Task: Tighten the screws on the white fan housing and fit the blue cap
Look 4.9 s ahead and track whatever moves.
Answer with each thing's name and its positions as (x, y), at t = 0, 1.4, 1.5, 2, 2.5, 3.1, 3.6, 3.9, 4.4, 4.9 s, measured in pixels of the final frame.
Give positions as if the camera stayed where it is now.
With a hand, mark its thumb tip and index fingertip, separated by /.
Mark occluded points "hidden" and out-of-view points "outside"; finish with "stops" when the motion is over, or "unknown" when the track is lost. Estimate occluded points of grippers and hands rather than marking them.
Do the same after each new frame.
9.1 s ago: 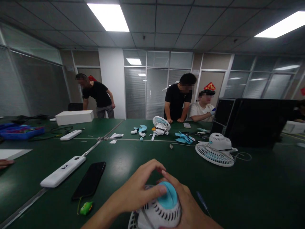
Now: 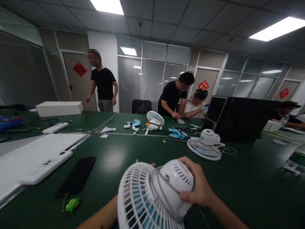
white desk fan with blue blades: (155, 196) (161, 203) (160, 204) (160, 204) (160, 205) (158, 204) stops
purple-handled screwdriver: hidden (203, 213) (203, 213) (203, 213) (203, 213) (203, 213) (203, 213) (203, 213) (203, 213) (191, 192)
left hand: (144, 161)/(157, 168) (162, 189)/(162, 169) (162, 189)/(162, 169) (161, 188)/(161, 169) (163, 188)/(163, 169) (166, 195)/(159, 170) (169, 200)/(161, 169) stops
right hand: (179, 197)/(174, 169) (184, 185)/(174, 172) (182, 190)/(172, 175) (183, 191)/(172, 173) (187, 195)/(185, 191) (187, 171)/(186, 173) (168, 169)/(166, 173) (171, 170)/(167, 175) (183, 156)/(185, 162) (180, 177)/(188, 184)

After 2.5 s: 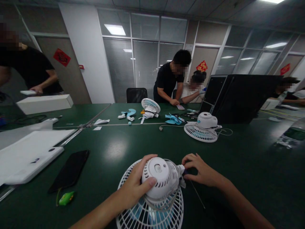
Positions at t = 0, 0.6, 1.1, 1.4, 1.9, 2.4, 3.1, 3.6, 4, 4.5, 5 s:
white desk fan with blue blades: (153, 193) (152, 192) (151, 192) (151, 191) (151, 192) (151, 192) (152, 188) (153, 187) (153, 187) stops
purple-handled screwdriver: (195, 190) (195, 190) (195, 190) (195, 190) (195, 190) (187, 177) (178, 138) (174, 144) (176, 145) (177, 140) (165, 147)
left hand: (155, 177)/(157, 157) (160, 183)/(153, 158) (162, 188)/(155, 157) (163, 190)/(156, 158) (161, 188)/(155, 157) stops
right hand: (183, 178)/(181, 174) (183, 156)/(182, 157) (161, 157)/(159, 161) (164, 158)/(161, 163) (178, 142)/(180, 147) (176, 162)/(184, 168) (187, 127)/(184, 128) (185, 130)/(182, 133) (183, 127)/(185, 119) (186, 130)/(189, 117) (178, 142)/(180, 131)

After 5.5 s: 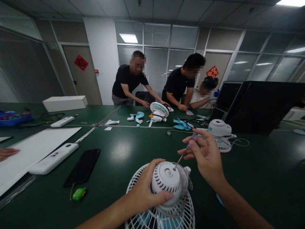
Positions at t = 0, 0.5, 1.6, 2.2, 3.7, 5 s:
white desk fan with blue blades: (164, 197) (164, 197) (164, 196) (166, 198) (175, 203) (171, 200)
purple-handled screwdriver: (186, 150) (185, 151) (184, 152) (182, 156) (193, 159) (192, 163)
left hand: (172, 197)/(165, 162) (172, 197)/(164, 162) (173, 197)/(166, 162) (170, 203)/(179, 178) (184, 180)/(181, 184) (182, 185)/(180, 187)
right hand: (188, 141)/(192, 132) (187, 139)/(192, 131) (186, 144)/(187, 135) (182, 150)/(177, 136) (189, 151)/(185, 141) (192, 155)/(185, 144)

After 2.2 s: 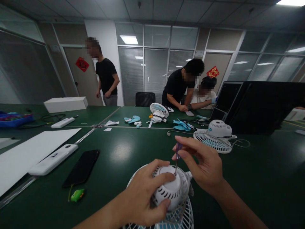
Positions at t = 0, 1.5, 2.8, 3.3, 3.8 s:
white desk fan with blue blades: (164, 200) (176, 205) (169, 201) (170, 199) (172, 196)
purple-handled screwdriver: (177, 157) (184, 161) (187, 164) (187, 165) (189, 158)
left hand: (167, 205)/(177, 180) (182, 181)/(178, 186) (179, 186)/(178, 189) (179, 186)/(179, 188) (179, 187)/(178, 186)
right hand: (179, 151)/(174, 137) (186, 152)/(182, 142) (190, 156)/(182, 145) (187, 156)/(183, 147) (187, 153)/(188, 135)

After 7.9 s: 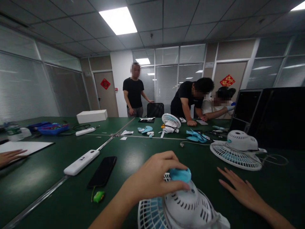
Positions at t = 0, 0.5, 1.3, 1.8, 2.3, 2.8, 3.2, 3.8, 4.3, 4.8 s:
white desk fan with blue blades: (179, 207) (179, 207) (179, 207) (179, 207) (179, 207) (177, 226) (177, 228) (177, 228) stops
round blue cap: (180, 175) (186, 184) (182, 185) (182, 188) (183, 186) (185, 186) (186, 189) (185, 188) (184, 190) (188, 190)
left hand: (192, 191)/(190, 172) (197, 198)/(196, 179) (196, 200)/(193, 184) (193, 201)/(192, 185) (192, 196)/(193, 183) (192, 198)/(191, 182) (196, 204)/(193, 183) (197, 207)/(192, 184) (196, 204)/(188, 188) (197, 197)/(189, 187)
right hand: (219, 180)/(218, 169) (219, 179)/(217, 169) (230, 178)/(222, 170) (218, 165)/(217, 165) outside/(193, 189) (198, 215)/(192, 190) (201, 213)/(192, 193) (198, 212)/(192, 194) (197, 211)/(192, 196) (197, 211)/(192, 197)

